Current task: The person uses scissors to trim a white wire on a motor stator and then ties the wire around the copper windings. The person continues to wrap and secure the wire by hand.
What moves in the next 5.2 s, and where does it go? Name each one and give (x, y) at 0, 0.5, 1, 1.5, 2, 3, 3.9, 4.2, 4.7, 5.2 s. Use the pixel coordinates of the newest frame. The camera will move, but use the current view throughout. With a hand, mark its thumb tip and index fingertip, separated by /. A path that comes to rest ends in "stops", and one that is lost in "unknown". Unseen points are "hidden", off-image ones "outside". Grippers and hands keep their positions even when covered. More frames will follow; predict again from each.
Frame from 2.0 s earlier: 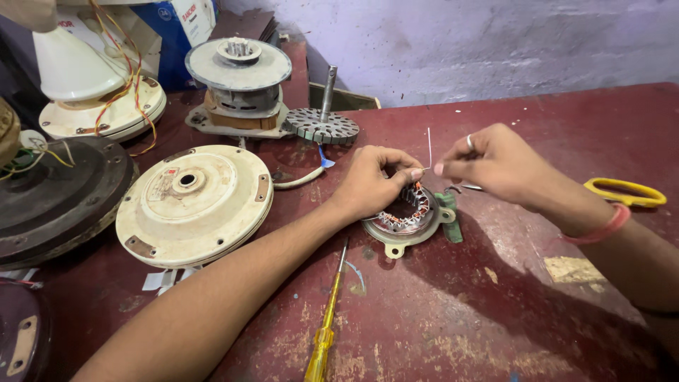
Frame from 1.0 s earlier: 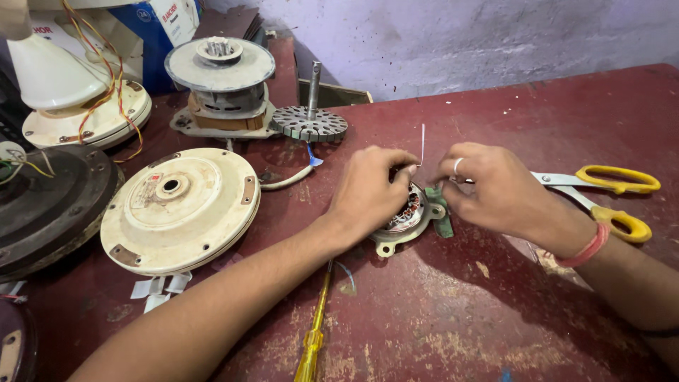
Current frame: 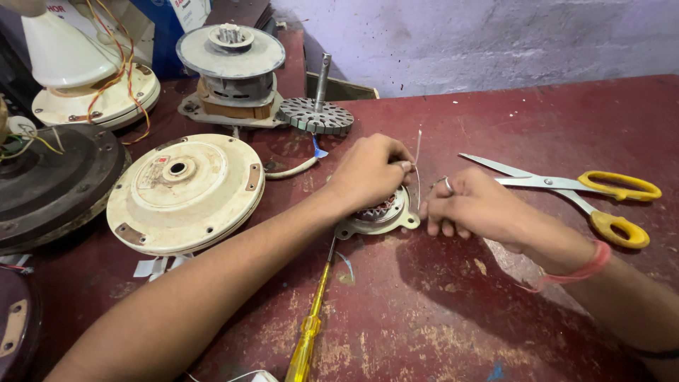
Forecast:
left hand: (408, 164)/(410, 165) (411, 163)/(413, 164) (412, 170)/(413, 168) (409, 168)/(414, 165) (411, 171)/(416, 168) (413, 172)/(416, 170) (393, 167)/(422, 132) (395, 153)/(412, 135) (415, 176)/(416, 170) (416, 175)/(417, 171)
right hand: (430, 207)/(425, 218) (429, 176)/(424, 166) (431, 174)/(423, 163) (428, 176)/(426, 164) (427, 168)/(425, 177) (430, 180)/(433, 170) (436, 174)/(435, 168) (429, 178)/(431, 175) (429, 180)/(429, 170) (426, 178)/(437, 173)

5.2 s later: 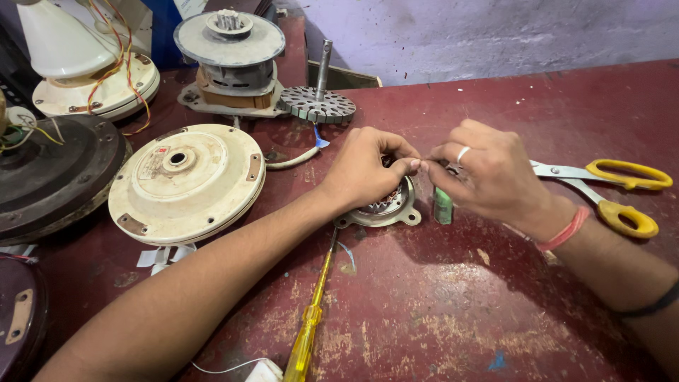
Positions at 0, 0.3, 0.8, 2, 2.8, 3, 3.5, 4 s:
right hand: (425, 166)/(437, 161) (432, 160)/(430, 169) (434, 161)/(430, 156) (444, 159)/(441, 154) (428, 173)/(436, 159) (426, 165)/(435, 158) (440, 159)/(441, 149) (431, 168)/(432, 159)

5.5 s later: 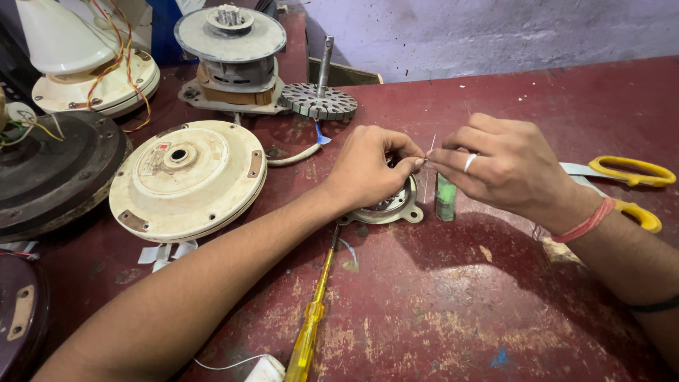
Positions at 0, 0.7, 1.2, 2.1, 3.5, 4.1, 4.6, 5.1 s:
left hand: (418, 162)/(418, 158) (417, 161)/(419, 160) (418, 160)/(420, 158) (417, 161)/(420, 159) (417, 161)/(420, 159) (417, 161)/(420, 159) (416, 161)/(420, 159) (356, 90)/(372, 120)
right hand: (434, 168)/(435, 158) (446, 156)/(443, 154) (433, 169)/(435, 158) (444, 159)/(439, 164) (448, 159)/(448, 148) (436, 171)/(440, 161) (439, 161)/(441, 167) (448, 156)/(449, 153)

